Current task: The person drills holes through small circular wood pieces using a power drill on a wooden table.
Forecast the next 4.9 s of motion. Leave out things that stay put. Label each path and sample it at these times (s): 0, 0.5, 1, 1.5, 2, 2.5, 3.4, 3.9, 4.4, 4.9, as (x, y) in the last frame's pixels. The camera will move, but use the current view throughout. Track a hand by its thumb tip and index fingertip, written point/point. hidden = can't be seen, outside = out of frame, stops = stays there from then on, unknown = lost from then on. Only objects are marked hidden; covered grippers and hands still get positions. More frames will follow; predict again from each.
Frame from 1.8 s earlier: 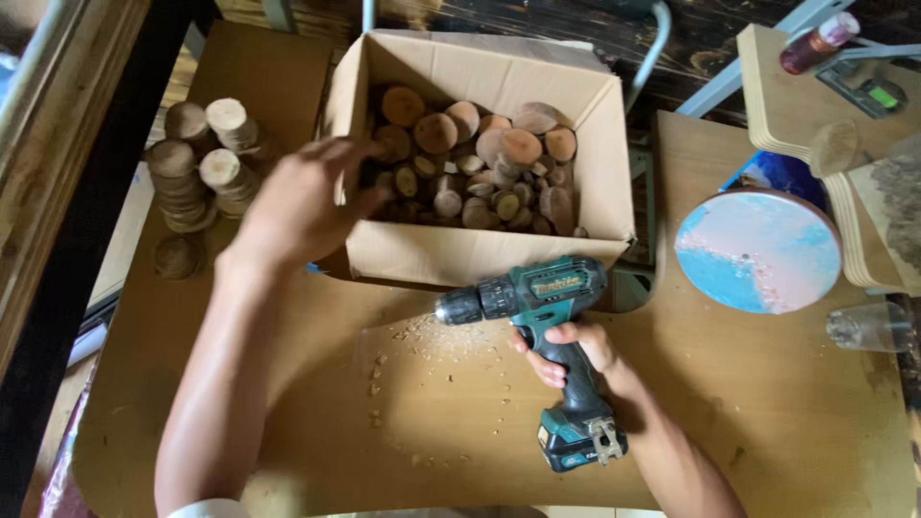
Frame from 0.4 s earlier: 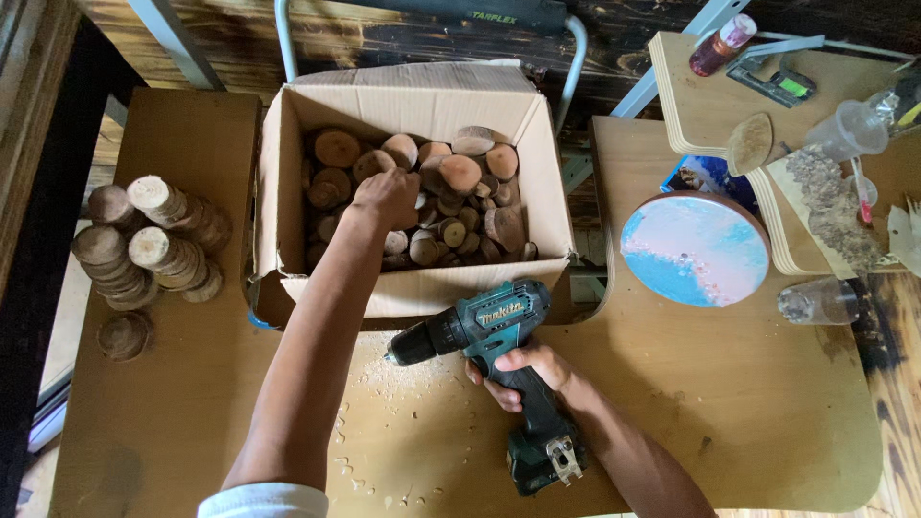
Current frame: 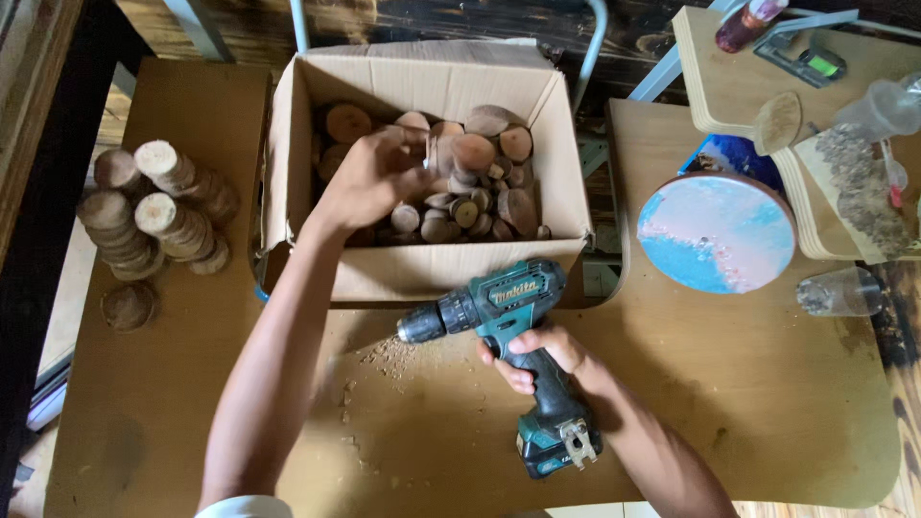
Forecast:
teal Makita cordless drill: (511, 309) (529, 314) (571, 307) (565, 312) (571, 322) (571, 324) (569, 315) (572, 316) stops
small brown wood disc: (429, 152) (386, 257) (409, 275) (409, 273) (405, 280) (406, 280) (403, 281) (405, 280) stops
left hand: (435, 178)/(438, 144) (370, 274)/(399, 231) (388, 298)/(417, 257) (406, 294)/(423, 252) (399, 306)/(413, 260) (402, 306)/(416, 260) (402, 307)/(412, 264) (405, 308)/(415, 260) (405, 302)/(423, 268) (401, 293)/(423, 258)
right hand: (510, 342)/(481, 359) (527, 353)/(496, 357) (562, 353)/(523, 339) (549, 353)/(507, 319) (555, 364)/(519, 344) (554, 371)/(520, 344) (556, 361)/(515, 340) (554, 362)/(518, 344) (554, 371)/(520, 346) (554, 371)/(521, 346)

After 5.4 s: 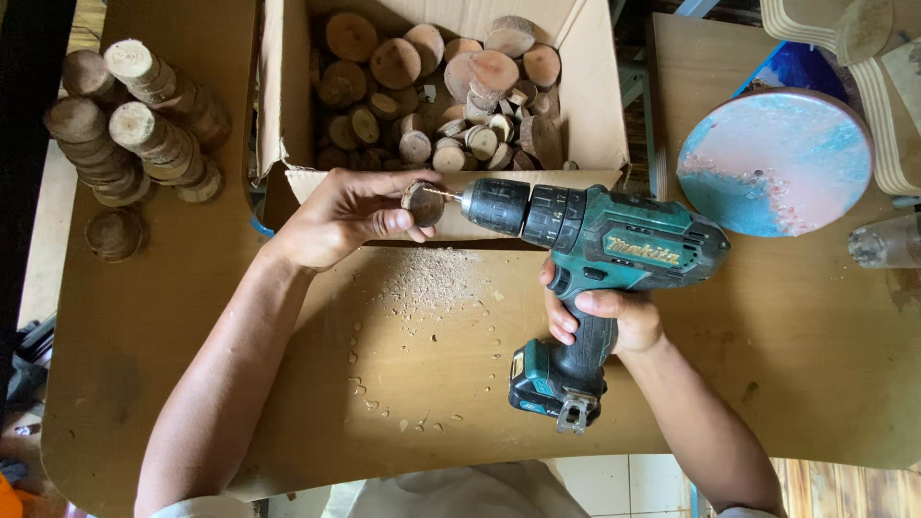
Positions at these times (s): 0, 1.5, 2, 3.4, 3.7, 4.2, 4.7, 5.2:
teal Makita cordless drill: (607, 252) (584, 195) (583, 193) (579, 196) (579, 197) (582, 197) (590, 198) (593, 199)
small brown wood disc: (423, 203) (393, 184) (398, 192) (402, 195) (402, 196) (406, 194) (412, 186) (415, 181)
left hand: (412, 221)/(434, 183) (405, 206)/(402, 157) (407, 210)/(405, 168) (411, 213)/(412, 172) (404, 218)/(409, 175) (414, 210)/(417, 165) (415, 221)/(417, 171) (415, 189)/(418, 163)
right hand: (580, 308)/(543, 284) (576, 246)/(534, 238) (577, 242)/(538, 236) (575, 244)/(537, 238) (575, 246)/(537, 240) (579, 247)/(538, 239) stops

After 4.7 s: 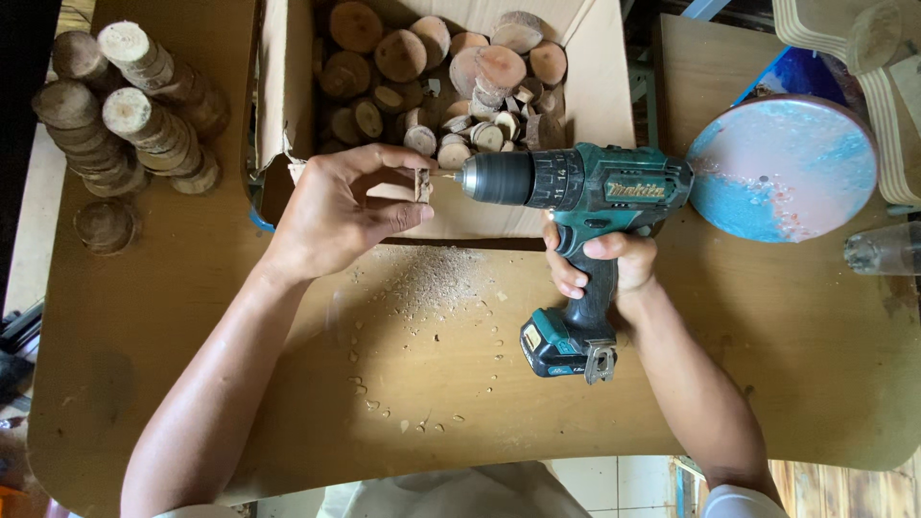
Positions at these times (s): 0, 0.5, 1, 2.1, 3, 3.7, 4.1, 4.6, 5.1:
left hand: (426, 223)/(429, 172) (427, 190)/(430, 163) (430, 205)/(428, 161) (419, 209)/(426, 160) (430, 213)/(434, 162) (435, 222)/(442, 171) (428, 220)/(435, 173) stops
right hand: (596, 249)/(546, 238) (597, 251)/(548, 237) (593, 255)/(545, 244) (591, 257)/(549, 248) (587, 257)/(548, 248) stops

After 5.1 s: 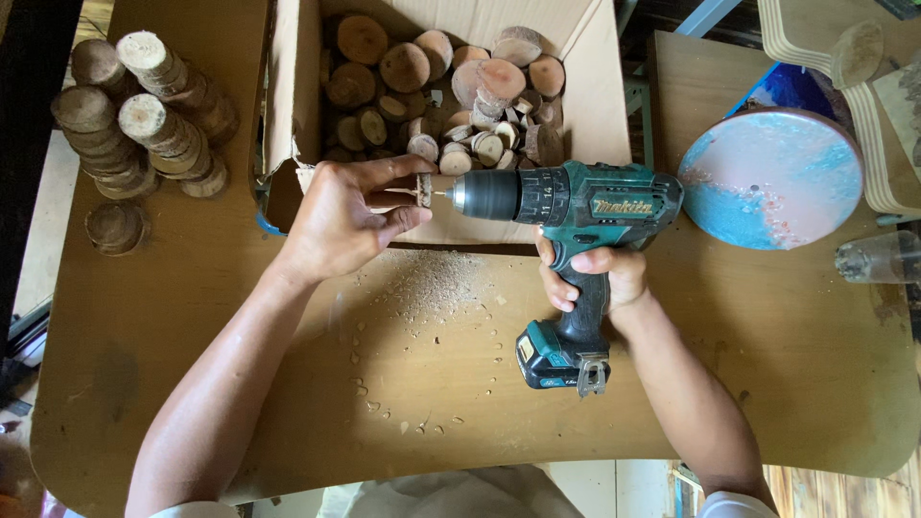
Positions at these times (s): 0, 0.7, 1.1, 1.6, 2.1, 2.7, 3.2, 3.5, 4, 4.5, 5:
teal Makita cordless drill: (589, 217) (590, 219) (602, 212) (584, 232) (525, 254) (529, 257) (529, 261) (530, 258) stops
small brown wood disc: (424, 190) (428, 190) (357, 143) (378, 184) (392, 183) (70, 208) (98, 215) stops
left hand: (426, 219)/(435, 172) (428, 219)/(438, 171) (352, 163)/(364, 115) (333, 186)/(398, 137) (367, 166)/(410, 156) (96, 218)/(29, 188) (122, 219)/(73, 194) (120, 219)/(50, 180) (338, 106)/(319, 65) (345, 113)/(347, 112) (345, 98)/(345, 102)
right hand: (582, 264)/(544, 255) (582, 263)/(543, 253) (597, 255)/(547, 240) (587, 279)/(542, 269) (538, 300)/(499, 304) (539, 301)/(501, 293) (539, 302)/(503, 292) (539, 305)/(502, 307) (542, 304)/(500, 308) (543, 302)/(499, 306) (538, 295)/(493, 296)

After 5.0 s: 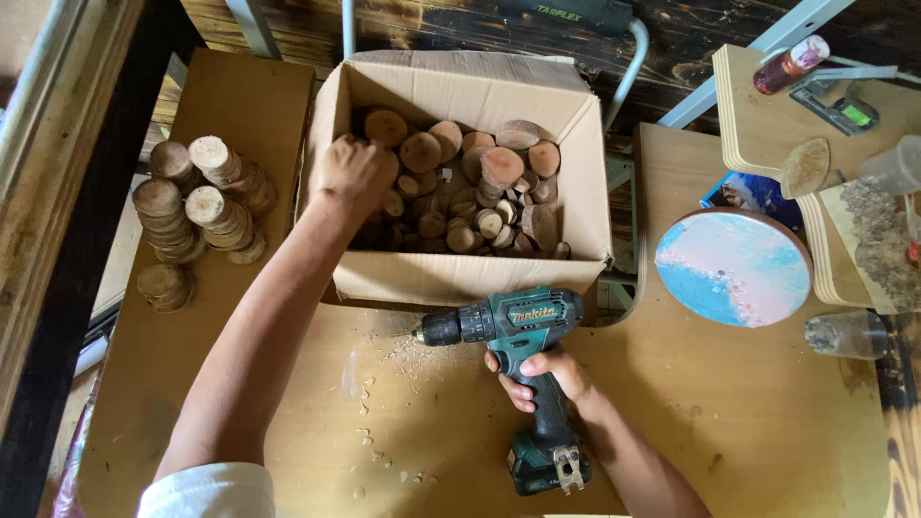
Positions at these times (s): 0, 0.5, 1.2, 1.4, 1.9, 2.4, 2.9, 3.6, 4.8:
teal Makita cordless drill: (521, 328) (521, 326) (565, 326) (573, 330) (569, 318) (572, 333) stops
small pale wood disc: hidden (404, 240) (388, 273) (390, 267) (408, 274) (410, 284) (408, 288) stops
left hand: (367, 178)/(366, 180) (386, 238)/(419, 206) (386, 277)/(397, 247) (393, 277)/(398, 245) (394, 280)/(411, 247) (401, 293)/(415, 256) (398, 299)/(415, 262) (400, 306)/(415, 267) (398, 307)/(406, 271)
right hand: (525, 367)/(487, 363) (527, 367)/(491, 366) (561, 370)/(526, 349) (567, 374)/(532, 348) (555, 365)/(520, 338) (556, 377)/(520, 352) stops

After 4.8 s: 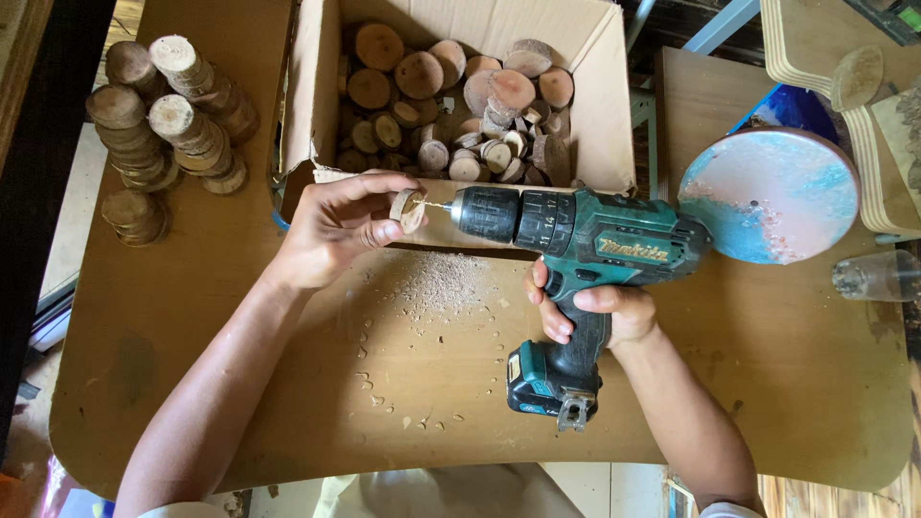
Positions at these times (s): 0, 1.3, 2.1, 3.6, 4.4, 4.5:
teal Makita cordless drill: (597, 252) (602, 252) (597, 253) (584, 232) stops
left hand: (399, 228)/(407, 187) (398, 222)/(417, 186) (402, 231)/(413, 189) (423, 243)/(422, 206) (424, 244)/(423, 214) (424, 246)/(423, 216)
right hand: (581, 307)/(536, 281) (588, 308)/(542, 281) (581, 307)/(538, 281) (583, 281)/(549, 277) stops

